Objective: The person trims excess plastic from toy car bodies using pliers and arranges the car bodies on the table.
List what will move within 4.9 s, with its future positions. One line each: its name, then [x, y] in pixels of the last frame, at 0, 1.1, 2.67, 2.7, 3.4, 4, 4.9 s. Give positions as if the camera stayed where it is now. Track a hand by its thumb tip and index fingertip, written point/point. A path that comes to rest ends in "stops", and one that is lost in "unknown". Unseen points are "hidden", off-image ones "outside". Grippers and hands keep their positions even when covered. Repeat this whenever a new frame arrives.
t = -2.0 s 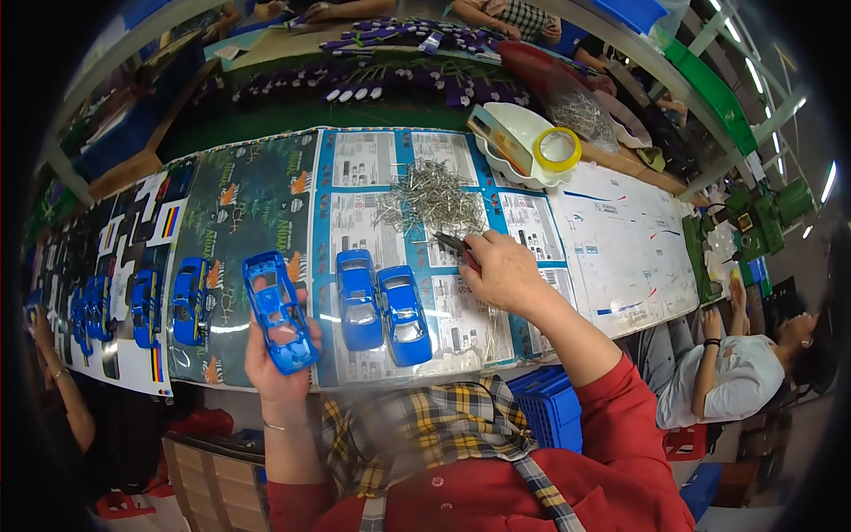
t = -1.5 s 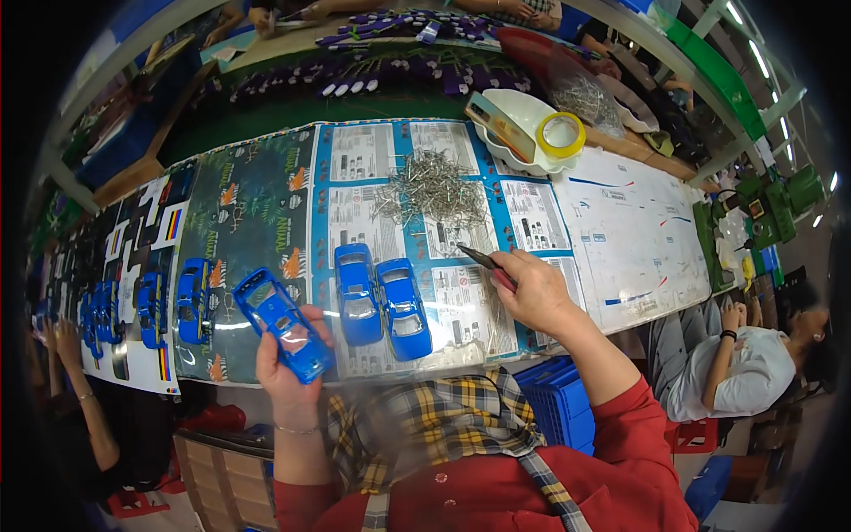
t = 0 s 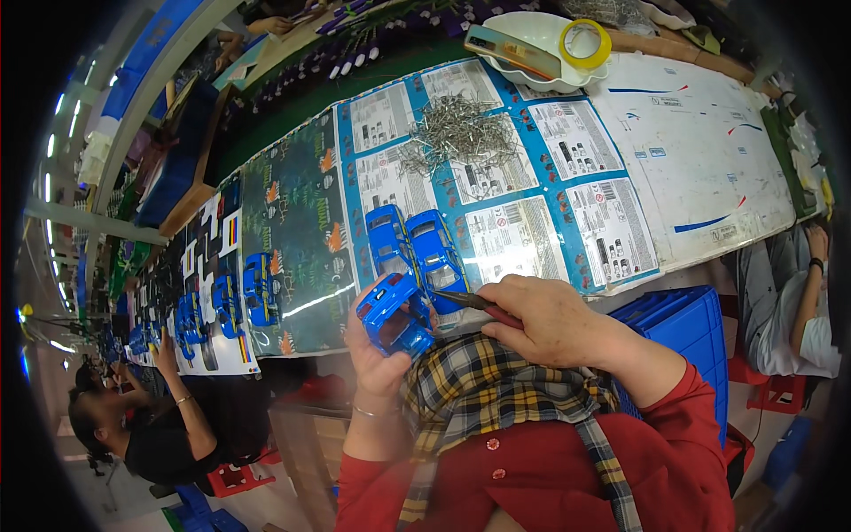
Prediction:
red-handled pliers: [481, 306] [438, 330] [423, 320] [423, 319] [421, 324] [445, 316] [518, 217]
blue toy car body: [396, 317] [349, 317] [345, 317] [345, 317] [370, 309] [325, 283] [236, 300]
left hand: [404, 352]/[389, 284] [319, 359]/[309, 288] [378, 320]/[345, 288] [379, 321]/[347, 288] [398, 330]/[350, 289] [336, 299]/[297, 268] [305, 276]/[290, 253]
right hand: [491, 330]/[487, 305] [464, 354]/[454, 324] [453, 342]/[444, 315] [455, 340]/[444, 313] [465, 340]/[455, 321] [468, 337]/[453, 302] [528, 225]/[538, 225]

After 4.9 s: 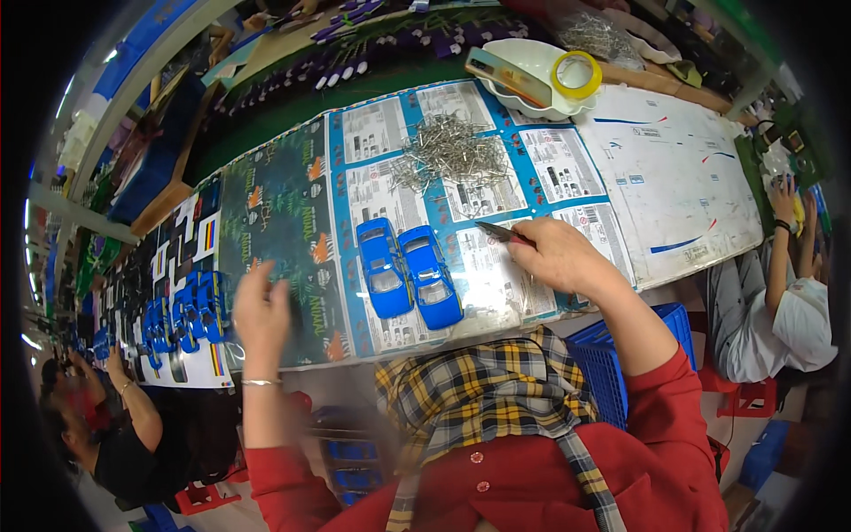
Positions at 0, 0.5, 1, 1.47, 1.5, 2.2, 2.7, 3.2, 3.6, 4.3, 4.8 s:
red-handled pliers: [505, 235] [487, 216] [482, 275] [462, 329] [461, 329] [444, 345] [434, 346] [430, 345] [427, 344] [428, 335] [427, 336]
blue toy car body: [383, 267] [370, 256] [374, 302] [376, 332] [376, 333] [359, 315] [355, 331] [352, 329] [351, 340] [356, 327] [368, 321]
left hand: [284, 287]/[269, 262] [386, 275]/[370, 233] [389, 332]/[380, 269] [392, 365]/[391, 303] [392, 366]/[391, 303] [349, 340]/[332, 281] [331, 370]/[315, 292] [389, 338]/[344, 295] [387, 346]/[345, 307] [384, 331]/[343, 299] [394, 327]/[360, 299]
right hand: [516, 244]/[523, 244] [506, 227]/[513, 235] [501, 296]/[500, 292] [482, 350]/[472, 335] [483, 350]/[473, 336] [467, 369]/[463, 346] [455, 370]/[455, 344] [461, 370]/[449, 337] [463, 368]/[450, 335] [462, 363]/[451, 327] [471, 353]/[449, 324]

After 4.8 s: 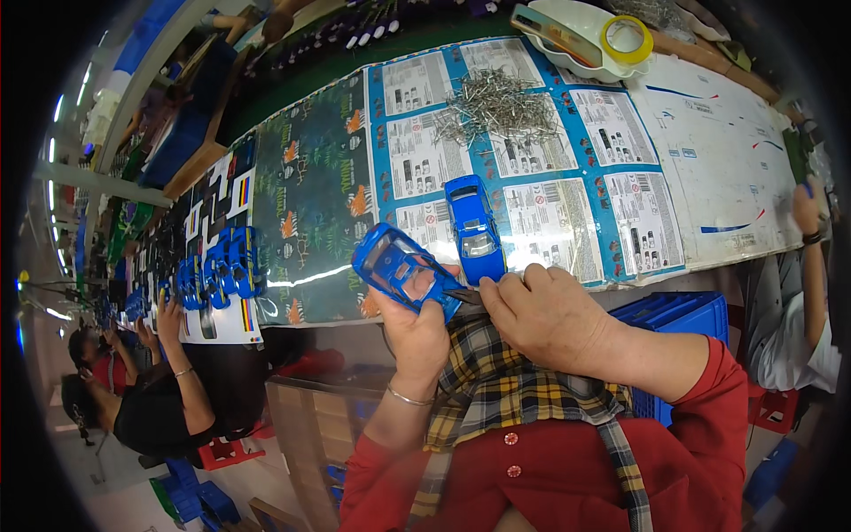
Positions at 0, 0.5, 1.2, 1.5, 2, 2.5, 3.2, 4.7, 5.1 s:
red-handled pliers: [468, 295] [463, 294] [533, 263] [554, 193] [538, 172] [549, 215] [511, 264] [493, 292] [489, 294]
blue toy car body: [406, 273] [410, 267] [247, 251] [250, 261] stops
blue toy car body: [475, 229] [475, 229] [475, 229] [475, 229] [465, 217] [409, 242] [456, 248] [400, 257] [404, 263]
left hand: [433, 284]/[400, 252] [430, 285]/[399, 250] [268, 269]/[252, 242] [351, 231]/[338, 200] [466, 235]/[447, 176] [407, 269]/[405, 214] [458, 259]/[460, 214] [384, 290]/[385, 218] [388, 300]/[393, 221]
right hand: [513, 317]/[492, 284] [504, 321]/[488, 284] [544, 290]/[542, 254] [563, 216]/[569, 195] [562, 192]/[565, 181] [565, 235]/[571, 218] [557, 270]/[545, 254] [509, 314]/[509, 290] [510, 316]/[507, 289]

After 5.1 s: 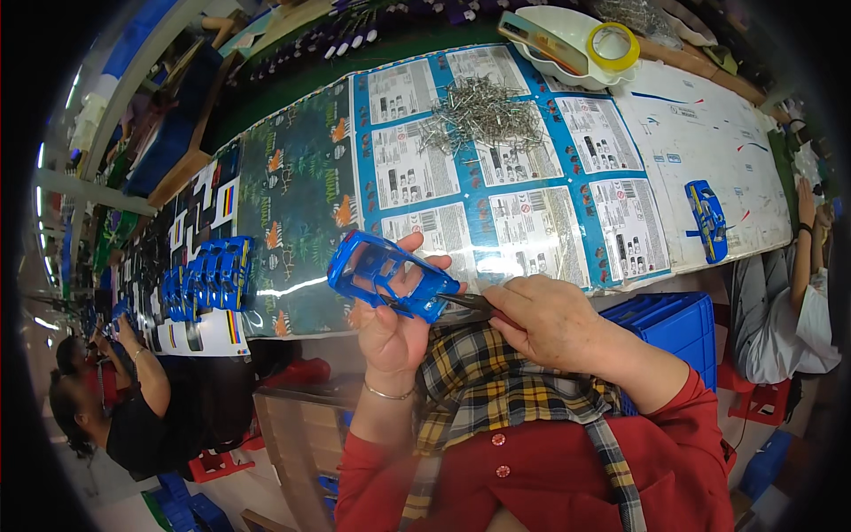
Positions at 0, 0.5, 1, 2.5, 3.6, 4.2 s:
red-handled pliers: [476, 303] [470, 301] [468, 299] [486, 291] [721, 186] [701, 200]
blue toy car body: [392, 277] [392, 285] [392, 282] [362, 244] [245, 270] [245, 270]
blue toy car body: [707, 221] [707, 221] [707, 221] [707, 221] [696, 220] [661, 220]
blue toy car body: hidden hidden [776, 171] [776, 171] [717, 206] [691, 213]
left hand: [376, 313]/[379, 233] [434, 305]/[380, 238] [429, 293]/[373, 241] [384, 262]/[346, 219] [421, 280]/[423, 252] [593, 302]/[622, 265]
right hand: [497, 325]/[493, 298] [504, 320]/[497, 296] [513, 319]/[499, 293] [509, 313]/[507, 285] [714, 199]/[722, 186] [687, 210]/[695, 208]

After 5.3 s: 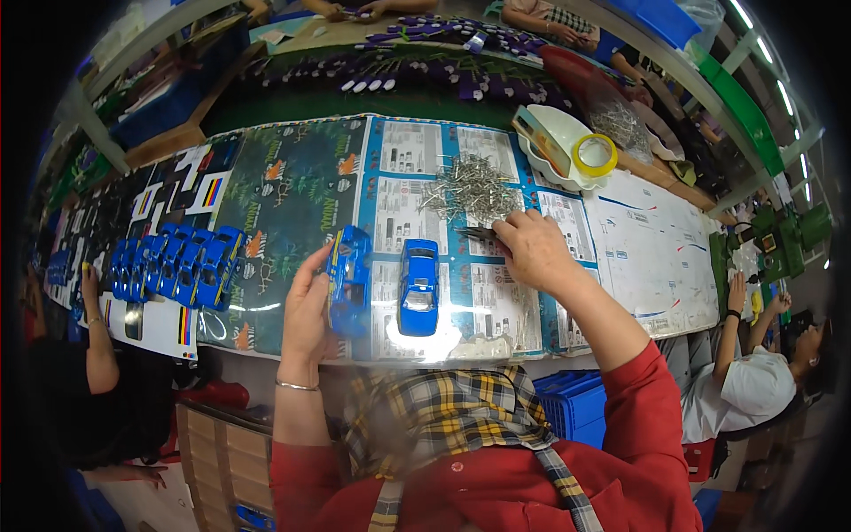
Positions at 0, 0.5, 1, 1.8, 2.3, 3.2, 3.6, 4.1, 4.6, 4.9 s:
red-handled pliers: [484, 237] [499, 254] [499, 312] [522, 303] [551, 346] [492, 340] [473, 351] [457, 357] [465, 367] [468, 350]
blue toy car body: [350, 281] [310, 279] [422, 312] [418, 331] [414, 347] [364, 324] [344, 310] [394, 336] [390, 352] [367, 324]
left hand: [325, 273]/[328, 246] [325, 285]/[333, 255] [456, 306]/[446, 257] [469, 312]/[465, 271] [481, 363]/[459, 310] [435, 376]/[413, 301] [374, 363]/[376, 298] [363, 374]/[381, 305] [353, 370]/[369, 316] [322, 329]/[360, 292]
right hand: [508, 247]/[501, 229] [522, 263]/[517, 252] [529, 308]/[513, 297] [544, 294]/[520, 285] [546, 361]/[539, 324] [499, 369]/[480, 347] [477, 376]/[459, 350] [470, 378]/[457, 356] [471, 381]/[459, 369] [474, 374]/[471, 366]

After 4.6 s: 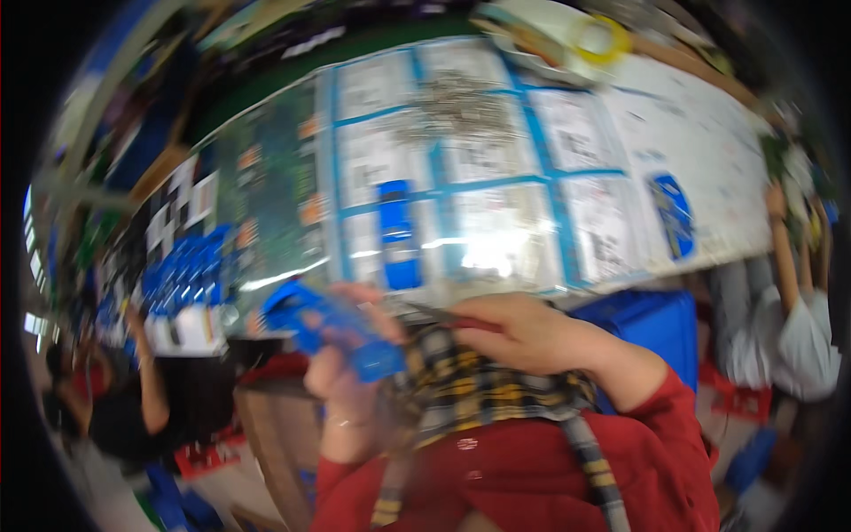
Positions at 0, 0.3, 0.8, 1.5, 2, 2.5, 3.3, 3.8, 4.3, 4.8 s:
red-handled pliers: [452, 319] [454, 298] [618, 323] [569, 322] [463, 319] [430, 329] [424, 324] [477, 321] [442, 325] [438, 336]
blue toy car body: [332, 330] [317, 296] [330, 307] [303, 311] [318, 297] [320, 310] [323, 308] [313, 379] [333, 409] [308, 393]
left hand: [312, 351]/[334, 283] [273, 316]/[320, 259] [300, 327]/[317, 268] [288, 335]/[280, 272] [289, 337]/[332, 263] [296, 355]/[293, 267] [305, 360]/[285, 266] [304, 417]/[297, 348] [322, 414]/[330, 404] [294, 410]/[298, 379]
right hand: [459, 337]/[448, 321] [463, 328]/[463, 317] [629, 352]/[621, 335] [582, 339]/[565, 320] [481, 345]/[463, 313] [460, 349]/[445, 317] [460, 344]/[446, 317] [497, 341]/[475, 317] [455, 344]/[439, 318] [452, 352]/[432, 329]

